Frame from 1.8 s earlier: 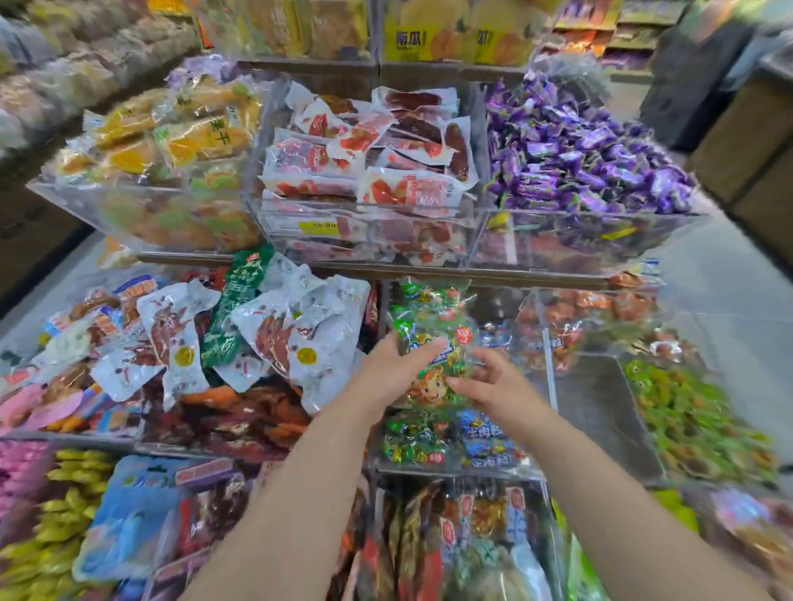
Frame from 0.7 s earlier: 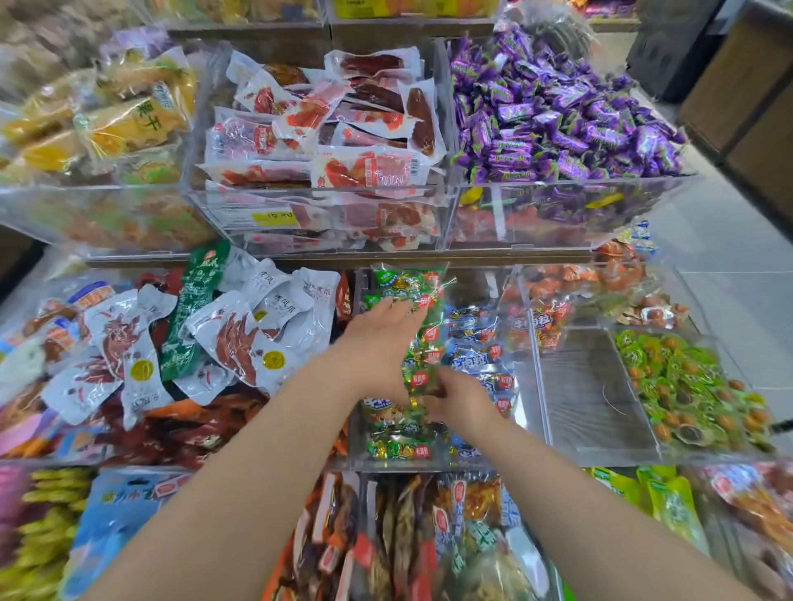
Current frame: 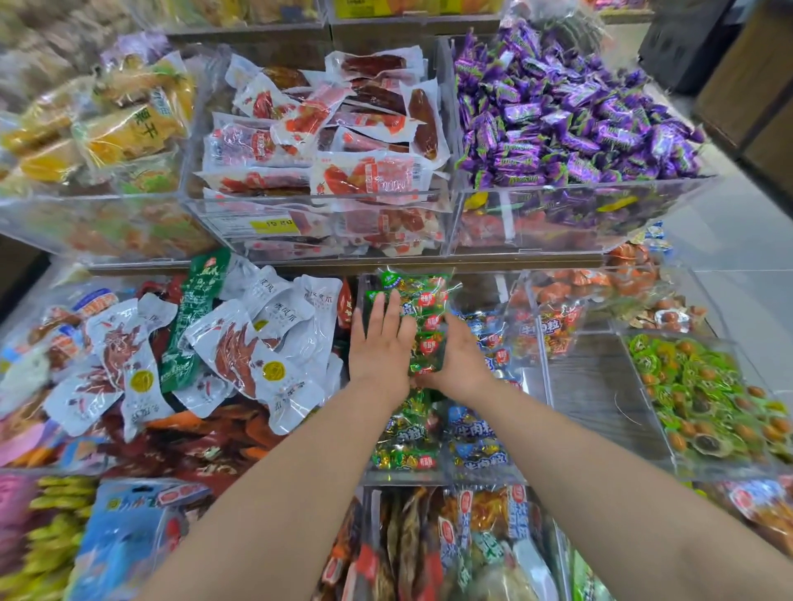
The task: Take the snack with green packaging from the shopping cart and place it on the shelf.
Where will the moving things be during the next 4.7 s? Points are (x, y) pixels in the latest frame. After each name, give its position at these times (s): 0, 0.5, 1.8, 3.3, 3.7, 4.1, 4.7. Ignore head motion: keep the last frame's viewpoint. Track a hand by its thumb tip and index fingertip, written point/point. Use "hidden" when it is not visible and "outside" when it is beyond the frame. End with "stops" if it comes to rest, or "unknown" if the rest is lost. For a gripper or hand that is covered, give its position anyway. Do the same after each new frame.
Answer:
left hand: (397, 376)/(404, 310) (410, 412)/(438, 310) (465, 408)/(450, 340) outside outside outside outside
right hand: (404, 382)/(441, 310) (453, 289)/(448, 298) (566, 434)/(558, 430) outside outside outside outside

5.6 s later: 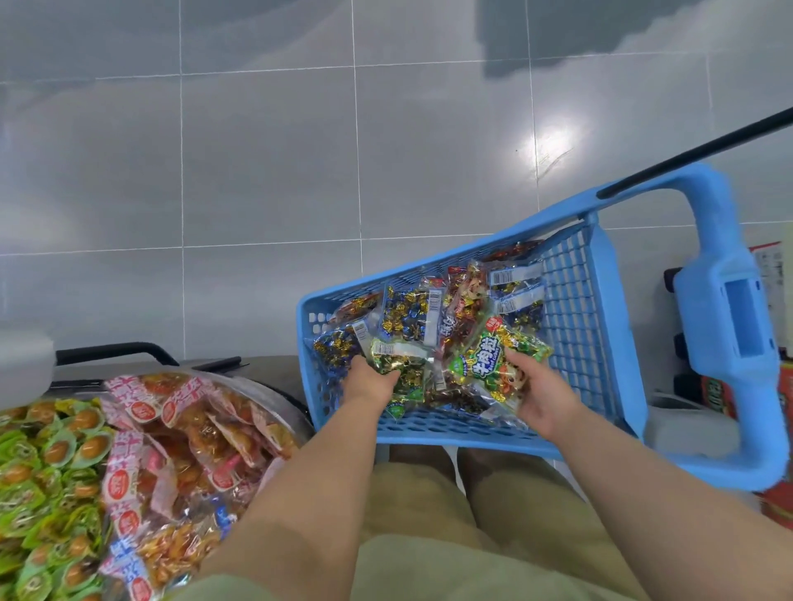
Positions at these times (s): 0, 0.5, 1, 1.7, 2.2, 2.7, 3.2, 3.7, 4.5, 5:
green snack packet: (496, 361) (475, 373) (490, 385) (488, 382) (487, 378) (402, 579) outside outside outside outside
green snack packet: (399, 368) (437, 364) (461, 368) (458, 367) (454, 363) (358, 587) outside outside outside outside
green snack packet: hidden (390, 378) (390, 378) (396, 380) (414, 580) hidden hidden hidden hidden hidden
left hand: (398, 368)/(365, 359) (431, 355)/(427, 356) (391, 385)/(342, 380) (400, 357)/(348, 388) (413, 403)/(375, 390) outside outside outside outside outside
right hand: (500, 354)/(492, 354) (476, 369)/(474, 368) (498, 382)/(498, 386) (493, 382)/(488, 380) (494, 379)/(492, 384) (412, 587)/(383, 543) outside outside outside outside

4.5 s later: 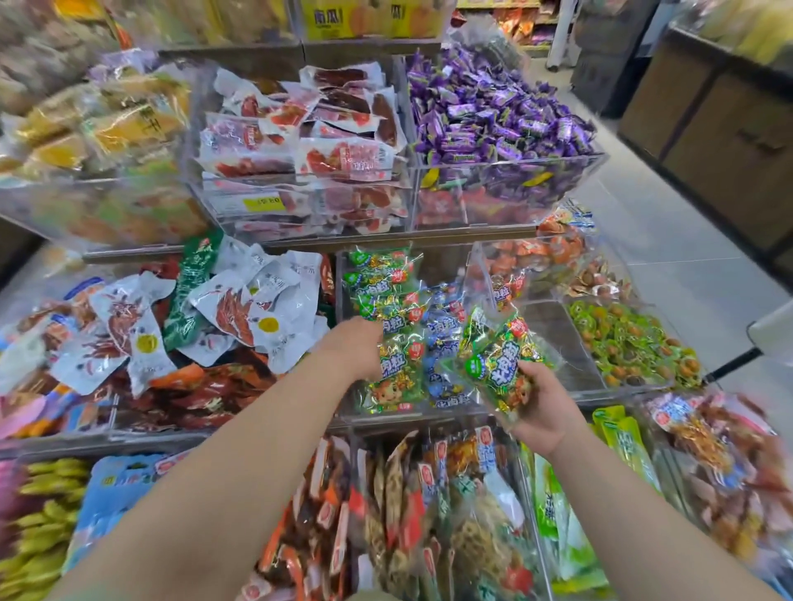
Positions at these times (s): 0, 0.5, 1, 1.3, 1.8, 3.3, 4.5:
green snack packet: (499, 363) (497, 358) (484, 357) (482, 357) (463, 366) (407, 368) (383, 364)
green snack packet: (476, 337) (476, 332) (459, 328) (455, 327) (435, 333) (373, 324) (342, 268)
green snack packet: (396, 366) (405, 367) (387, 391) stops
left hand: (383, 375)/(379, 341) (387, 390)/(411, 315) (401, 389)/(418, 300) (403, 354)/(422, 301) (447, 339)/(441, 328) (358, 333)/(349, 299) (338, 274)/(335, 259)
right hand: (509, 364)/(494, 368) (505, 358)/(491, 365) (490, 355)/(479, 359) (490, 357)/(471, 356) (467, 366)/(445, 360) (420, 386)/(424, 357) (382, 381)/(378, 364)

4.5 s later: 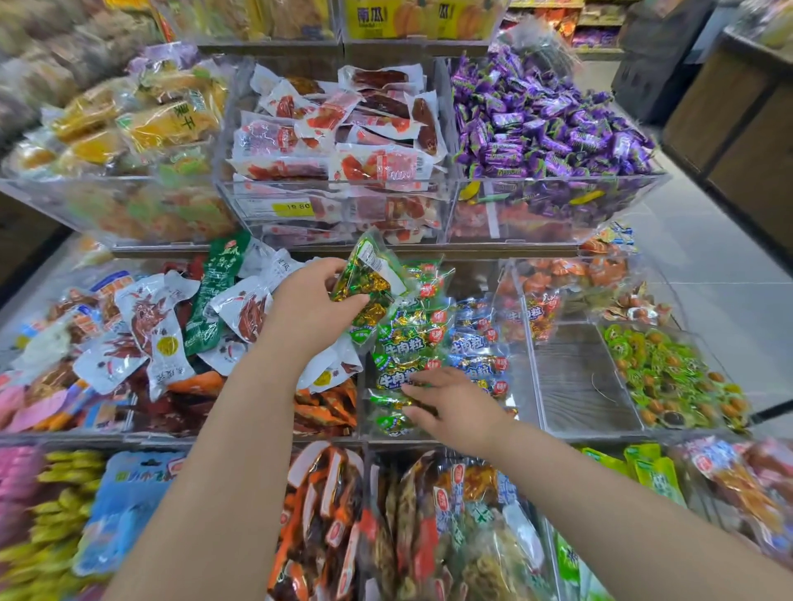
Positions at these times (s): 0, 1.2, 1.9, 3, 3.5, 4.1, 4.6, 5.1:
green snack packet: (372, 285) (371, 279) (423, 295) (422, 329) (423, 316) (406, 316) stops
left hand: (367, 291)/(365, 275) (366, 289)/(370, 271) (419, 293)/(418, 267) (404, 345)/(403, 346) (452, 388)/(436, 313) (419, 337)/(417, 332) (464, 345)/(433, 303) (451, 397)/(425, 308)
right hand: (404, 404)/(400, 383) (390, 391)/(383, 316) (437, 346)/(445, 333) (441, 357)/(442, 338) (465, 323)/(469, 306) (437, 323)/(436, 326) (440, 300)/(452, 277) (421, 286)/(429, 268)

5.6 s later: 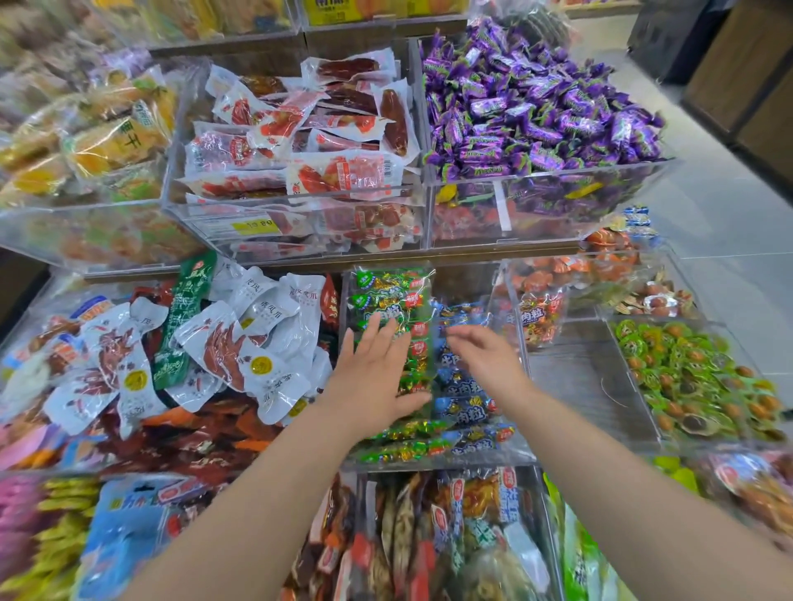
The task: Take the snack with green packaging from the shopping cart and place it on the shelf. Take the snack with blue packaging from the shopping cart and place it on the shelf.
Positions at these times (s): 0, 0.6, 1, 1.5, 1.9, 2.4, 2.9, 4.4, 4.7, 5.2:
left hand: (432, 391)/(410, 324) (451, 480)/(421, 361) (419, 446)/(411, 340) (412, 444)/(410, 334) (462, 448)/(434, 348) outside outside outside outside outside
right hand: (447, 338)/(440, 331) (422, 355)/(417, 360) (435, 291)/(447, 288) (431, 286)/(443, 282) (512, 392)/(505, 392) outside outside outside outside outside

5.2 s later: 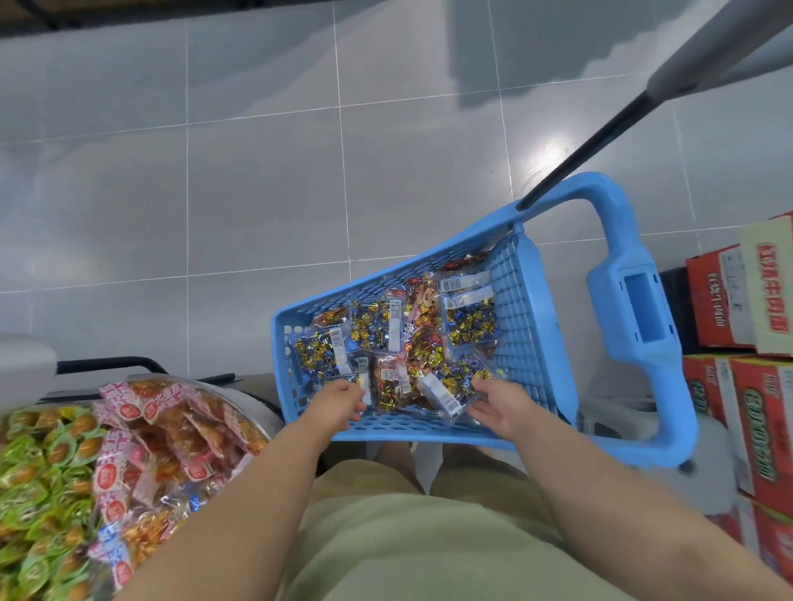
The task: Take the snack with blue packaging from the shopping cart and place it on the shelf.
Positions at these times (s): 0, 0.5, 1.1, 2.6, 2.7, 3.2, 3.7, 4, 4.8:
blue snack packets: (352, 382) (404, 359) (399, 352) (369, 355) (371, 360) (353, 381) (327, 364) (267, 383) outside
blue snack packet: (470, 318) (470, 318) (466, 336) (377, 352) (379, 357) (362, 378) (339, 362) (291, 374) outside
blue snack packet: (466, 286) (466, 286) (466, 286) (466, 286) (462, 296) (449, 319) (360, 323) (302, 360) outside
left hand: (360, 386)/(363, 391) (400, 345)/(396, 350) (382, 350)/(368, 336) (368, 349)/(381, 350) (370, 354)/(378, 355) (355, 373)/(350, 374) (299, 334)/(345, 334) (286, 382)/(258, 361) outside
right hand: (468, 386)/(468, 384) (414, 359)/(422, 349) (468, 342)/(468, 307) (390, 357)/(385, 332) (448, 305)/(461, 288) (439, 311)/(470, 304) (384, 374)/(349, 349) (350, 405)/(306, 392) outside

